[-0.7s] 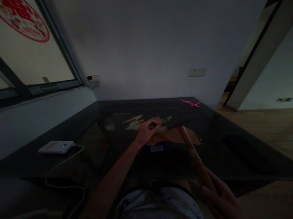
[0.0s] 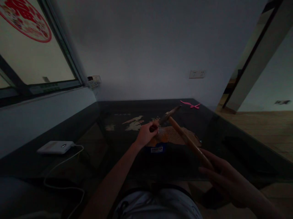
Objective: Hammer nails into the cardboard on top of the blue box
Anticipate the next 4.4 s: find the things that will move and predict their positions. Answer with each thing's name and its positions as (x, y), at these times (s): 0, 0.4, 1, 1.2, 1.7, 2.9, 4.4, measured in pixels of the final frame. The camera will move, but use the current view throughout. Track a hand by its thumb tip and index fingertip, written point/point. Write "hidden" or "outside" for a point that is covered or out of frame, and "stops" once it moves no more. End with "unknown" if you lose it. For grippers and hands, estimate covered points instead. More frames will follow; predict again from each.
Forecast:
wooden-handled hammer: (187, 140) (183, 134) (183, 136) stops
right hand: (199, 167)/(193, 150) (199, 163)/(192, 146) (198, 161)/(189, 149) (198, 161)/(190, 146) (198, 163)/(189, 150) (199, 162)/(191, 152) (197, 161)/(190, 148)

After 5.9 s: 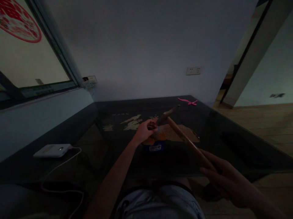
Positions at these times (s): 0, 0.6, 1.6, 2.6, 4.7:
wooden-handled hammer: (185, 139) (190, 149) (192, 151) (191, 148) hidden
right hand: (199, 168)/(192, 151) (199, 187)/(190, 169) (195, 182)/(189, 168) (195, 181)/(189, 167) unknown

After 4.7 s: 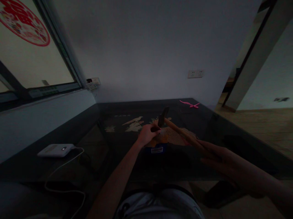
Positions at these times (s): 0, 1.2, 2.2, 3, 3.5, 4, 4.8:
wooden-handled hammer: hidden (184, 135) (184, 135) (184, 135) (188, 132) (190, 139) (178, 141)
left hand: (159, 132)/(160, 131) (160, 132)/(160, 131) (160, 132)/(160, 131) (160, 132)/(160, 131) (153, 121)/(151, 117) (154, 132)/(153, 128) (155, 132)/(155, 131)

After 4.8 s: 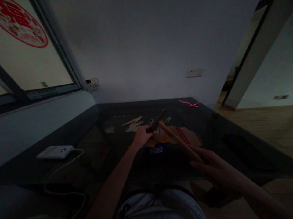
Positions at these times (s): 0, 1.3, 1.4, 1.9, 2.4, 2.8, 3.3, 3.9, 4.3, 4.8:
wooden-handled hammer: (178, 141) (187, 139) (188, 140) (190, 141) (194, 142) (193, 142) (194, 141) (194, 143) (191, 142) (186, 139)
small metal nail: hidden hidden hidden hidden hidden hidden (131, 128) (162, 127) (161, 130) (160, 130)
left hand: (154, 132)/(155, 131) (153, 134)/(153, 132) (153, 133)/(153, 132) (153, 133)/(153, 132) (135, 127)/(135, 126) (135, 141)/(133, 141) (131, 130)/(132, 129) (162, 127)/(162, 127) (161, 130)/(162, 129) (161, 131)/(161, 130)
right hand: (190, 160)/(185, 146) (203, 168)/(194, 150) (204, 169)/(195, 152) (206, 170)/(197, 151) (209, 171)/(201, 155) (207, 172)/(201, 154) (208, 171)/(202, 155) (207, 170)/(201, 155) (205, 168)/(197, 151) (201, 163)/(194, 145)

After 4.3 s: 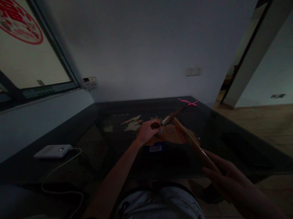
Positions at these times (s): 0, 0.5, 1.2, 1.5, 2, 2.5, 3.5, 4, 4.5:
wooden-handled hammer: (189, 140) (184, 137) (182, 134) (183, 131) (182, 134) (183, 134) (183, 134) (183, 135) (182, 133)
right hand: (203, 166)/(195, 149) (198, 161)/(192, 143) (197, 158)/(188, 142) (198, 156)/(190, 140) (197, 155)/(189, 141) (198, 155)/(188, 142) (197, 155)/(188, 140) (199, 155)/(188, 141) (199, 154)/(187, 138)

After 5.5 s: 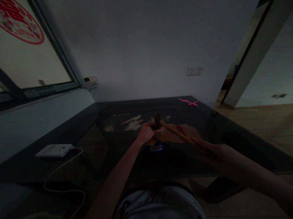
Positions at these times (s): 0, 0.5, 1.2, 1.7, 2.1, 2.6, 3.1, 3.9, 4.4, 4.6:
wooden-handled hammer: (181, 136) (182, 133) (183, 133) (183, 133) (183, 133) (185, 130) (181, 132) (176, 136) (175, 134) (171, 135)
left hand: (161, 130)/(160, 129) (160, 130)/(160, 129) (160, 130)/(159, 129) (160, 129)/(159, 129) (160, 130)/(160, 129) (160, 130)/(160, 129) (145, 120)/(146, 119) (154, 131)/(153, 129) (150, 131)/(150, 128) (147, 130)/(147, 130)

